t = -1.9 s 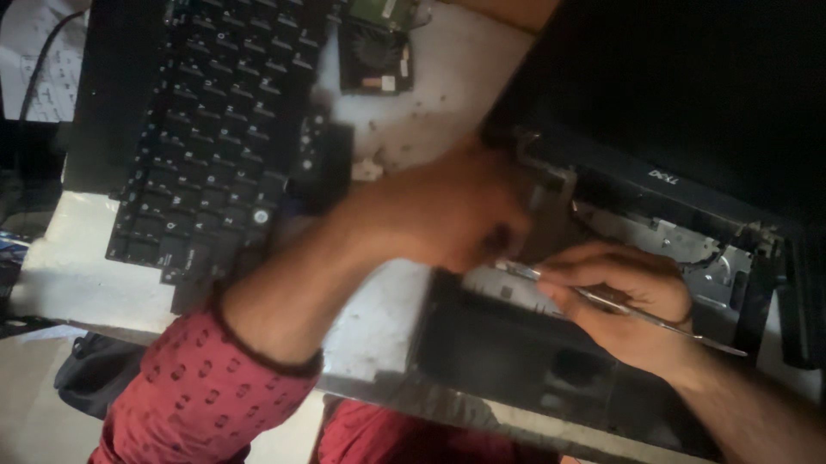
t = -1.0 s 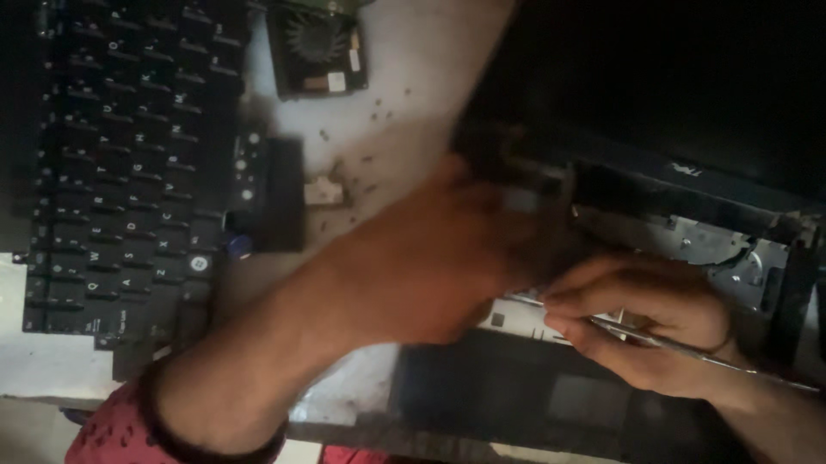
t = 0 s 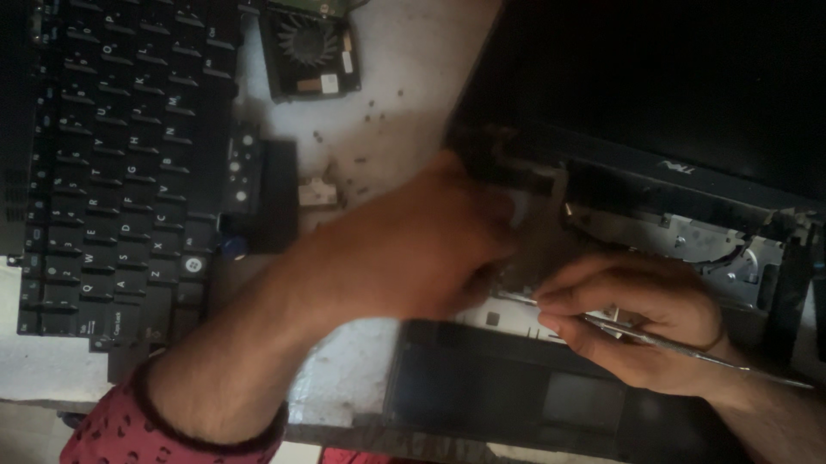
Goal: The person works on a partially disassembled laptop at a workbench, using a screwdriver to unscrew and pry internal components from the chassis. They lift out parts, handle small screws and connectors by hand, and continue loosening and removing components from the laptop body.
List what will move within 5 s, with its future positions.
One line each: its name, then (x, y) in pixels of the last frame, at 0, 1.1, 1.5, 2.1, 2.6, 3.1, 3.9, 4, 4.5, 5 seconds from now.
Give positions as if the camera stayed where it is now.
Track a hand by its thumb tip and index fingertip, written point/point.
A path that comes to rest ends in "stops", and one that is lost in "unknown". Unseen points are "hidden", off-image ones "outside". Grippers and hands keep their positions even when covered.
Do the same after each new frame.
thin metal pry tool: (656, 340) (659, 354) (650, 369) (668, 328) (660, 318) (664, 354) (670, 336) (665, 330) (652, 325) (650, 321)
left hand: (492, 293)/(493, 273) (486, 291)/(496, 272) (489, 299)/(497, 279) (486, 296)/(494, 280) (488, 296)/(494, 277) (492, 291)/(496, 272) (501, 290)/(497, 280) (500, 290)/(498, 275) (509, 290)/(493, 278) (507, 288)/(495, 277)
right hand: (558, 335)/(552, 315) (554, 336)/(549, 317) (547, 358)/(547, 335) (546, 333)/(548, 319) (547, 317)/(545, 307) (535, 323)/(549, 315) (552, 320)/(557, 309) (546, 317)/(552, 302) (539, 315)/(538, 306) (536, 309)/(542, 302)

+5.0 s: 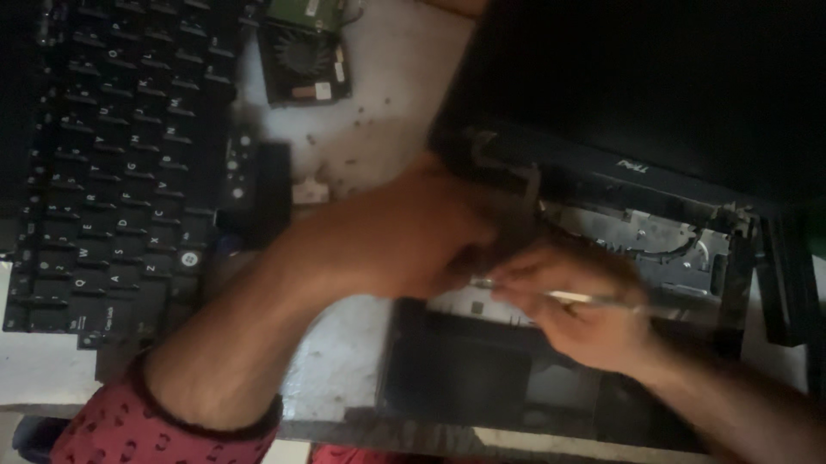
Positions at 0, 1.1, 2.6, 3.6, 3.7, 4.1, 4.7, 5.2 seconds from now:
thin metal pry tool: (604, 302) (651, 257) (602, 296) (607, 282) (614, 282) (589, 312) (594, 284) (577, 280)
left hand: (477, 276)/(466, 267) (475, 269)/(473, 266) (478, 260)/(477, 249) (482, 269)/(496, 257) (487, 279)/(497, 270) (482, 257)/(487, 249) (477, 224)/(494, 206) (469, 214)/(478, 199)
right hand: (504, 298)/(509, 290) (557, 275)/(567, 269) (518, 299)/(524, 281) (527, 296)/(523, 277) (531, 293)/(527, 277) outside/(613, 309) (557, 287)/(534, 266) (538, 286)/(519, 266)

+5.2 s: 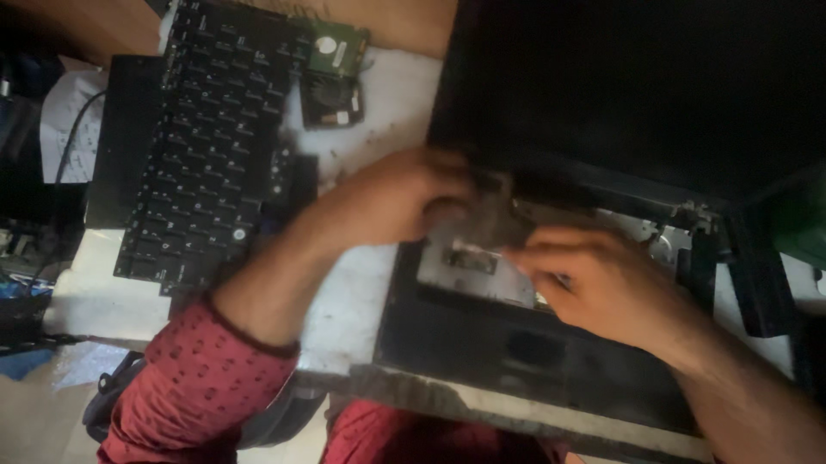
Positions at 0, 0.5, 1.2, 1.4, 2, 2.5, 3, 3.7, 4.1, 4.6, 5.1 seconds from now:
left hand: (461, 217)/(468, 205) (453, 245)/(460, 237) (455, 237)/(463, 228) (452, 236)/(457, 228) (460, 226)/(456, 219) (450, 248)/(455, 229) (452, 262)/(446, 252) (454, 261)/(444, 247) (453, 246)/(445, 237) (454, 230)/(456, 215) (457, 234)/(448, 224)
right hand: (528, 285)/(512, 269) (528, 275)/(503, 261) (527, 263)/(507, 252) (522, 258)/(509, 250) (522, 259)/(501, 243) (520, 268)/(502, 252) (520, 287)/(507, 281) (521, 290)/(506, 282) (519, 287)/(504, 279) (518, 275)/(506, 264) (523, 277)/(506, 264)

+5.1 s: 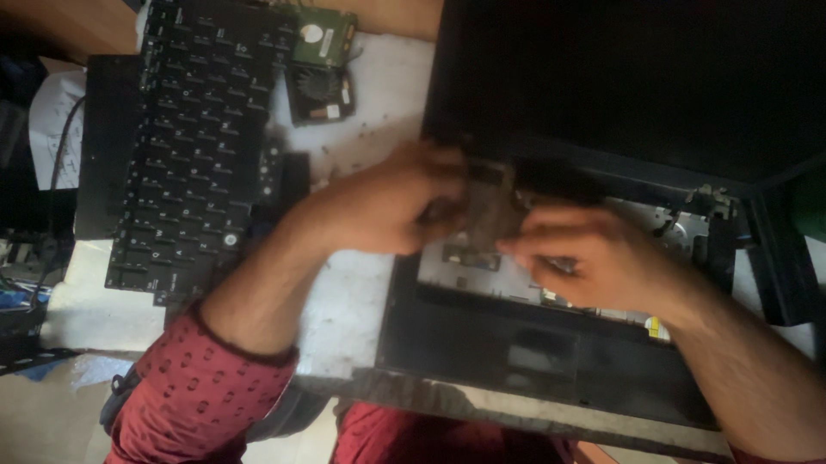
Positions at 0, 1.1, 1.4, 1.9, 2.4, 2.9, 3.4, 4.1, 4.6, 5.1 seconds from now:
thin metal pry tool: (563, 264) (760, 263) (702, 284) (704, 299) (730, 305) (769, 276) (783, 311) (757, 299) (749, 296) (740, 295)
flat gray display cable with blue tab: (496, 214) (505, 183) (496, 206) (483, 213) (484, 213) (480, 213) (482, 215) (495, 208) (496, 223) (493, 222)
left hand: (459, 227)/(449, 217) (515, 285)/(538, 260) (519, 334)/(538, 296) (515, 352)/(540, 311) (524, 345)/(537, 323) (528, 329)/(546, 314) (519, 335)/(538, 319) (491, 257)/(489, 227) (475, 284)/(480, 271) (475, 236)/(476, 235)
right hand: (529, 269)/(511, 256) (735, 250)/(747, 230) (672, 282)/(682, 258) (681, 300)/(690, 276) (701, 304)/(706, 280) (760, 282)/(748, 277) (758, 305)/(786, 295) (731, 314)/(748, 313) (732, 320)/(741, 310) (726, 314)/(737, 313)

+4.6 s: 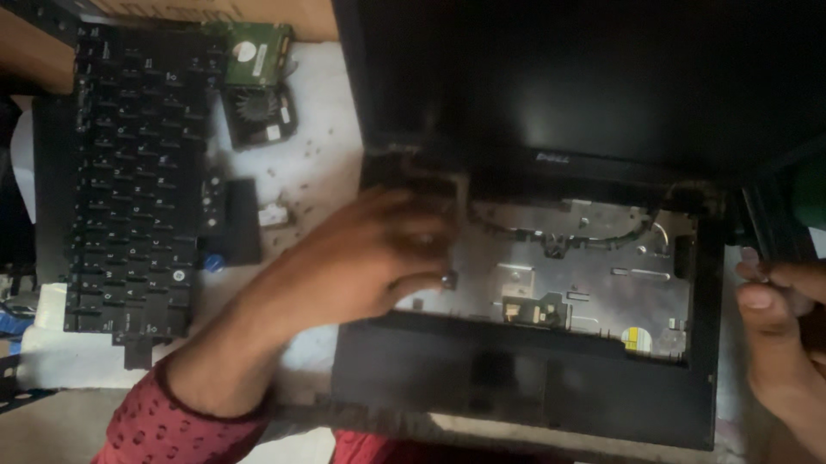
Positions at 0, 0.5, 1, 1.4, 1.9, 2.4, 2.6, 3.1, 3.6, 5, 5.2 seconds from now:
thin metal pry tool: (767, 280) (757, 278) (756, 268) (747, 272) (740, 274) (742, 276) (730, 273) (721, 270) (757, 279) (763, 309) (763, 309)
flat gray display cable with blue tab: (461, 228) (459, 227) (455, 223) (462, 224) (461, 223) (461, 226) (458, 224) (460, 225) (464, 208) (472, 198) (472, 202)
left hand: (441, 293)/(447, 280) (440, 243)/(442, 241) (435, 222)/(438, 216) (438, 290)/(439, 256) (426, 279)/(438, 275) (448, 264)/(442, 264) (424, 279)/(444, 279) (433, 279)/(433, 269) (423, 170)/(417, 160) (430, 218)/(446, 189) (448, 249)/(453, 226)
right hand: (746, 307)/(758, 295) (741, 300)/(755, 297) (738, 290)/(756, 284) (734, 293)/(748, 285) (721, 289)/(733, 280) (719, 297)/(733, 283) (709, 285)/(727, 270) (696, 283)/(713, 272) (739, 276)/(754, 271) (502, 235)/(493, 217) (490, 246)/(483, 229)

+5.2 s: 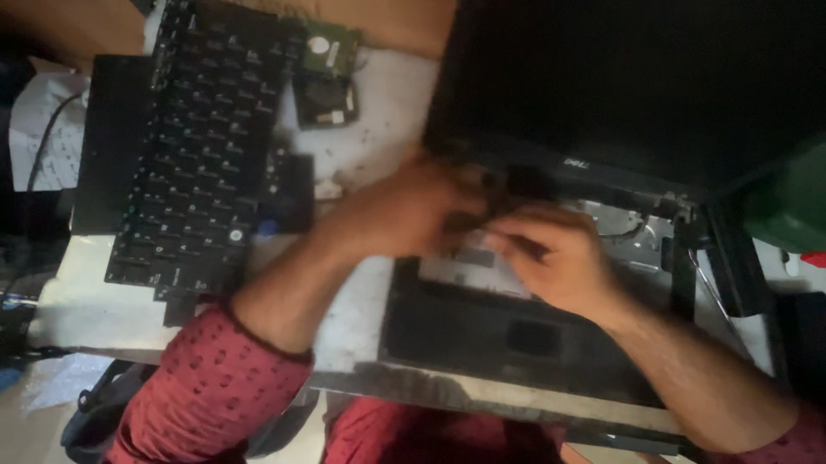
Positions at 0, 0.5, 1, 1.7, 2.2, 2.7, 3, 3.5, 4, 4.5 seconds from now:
thin metal pry tool: (719, 304) (719, 304) (719, 304) (719, 304) (719, 304) (719, 304) (718, 307) (717, 312) (638, 283) (649, 307)
flat gray display cable with blue tab: (488, 206) (491, 195) (478, 211) (485, 195) (497, 174) (490, 148) (471, 163) (498, 195) (475, 197) (477, 198)
left hand: (467, 244)/(474, 223) (462, 232)/(468, 220) (456, 214)/(479, 201) (468, 194)/(482, 180) (475, 187)/(476, 177) (473, 171)/(471, 158) (461, 185)/(453, 179) (514, 286)/(548, 259) (508, 288)/(507, 238) (496, 281)/(497, 270)
right hand: (498, 248)/(492, 233) (520, 222)/(512, 211) (510, 254)/(490, 246) (525, 246)/(502, 226) (556, 188)/(555, 169) (585, 180)/(587, 168) (740, 214)/(748, 206) (684, 257)/(687, 249) (633, 306)/(605, 252) (632, 300)/(616, 262)

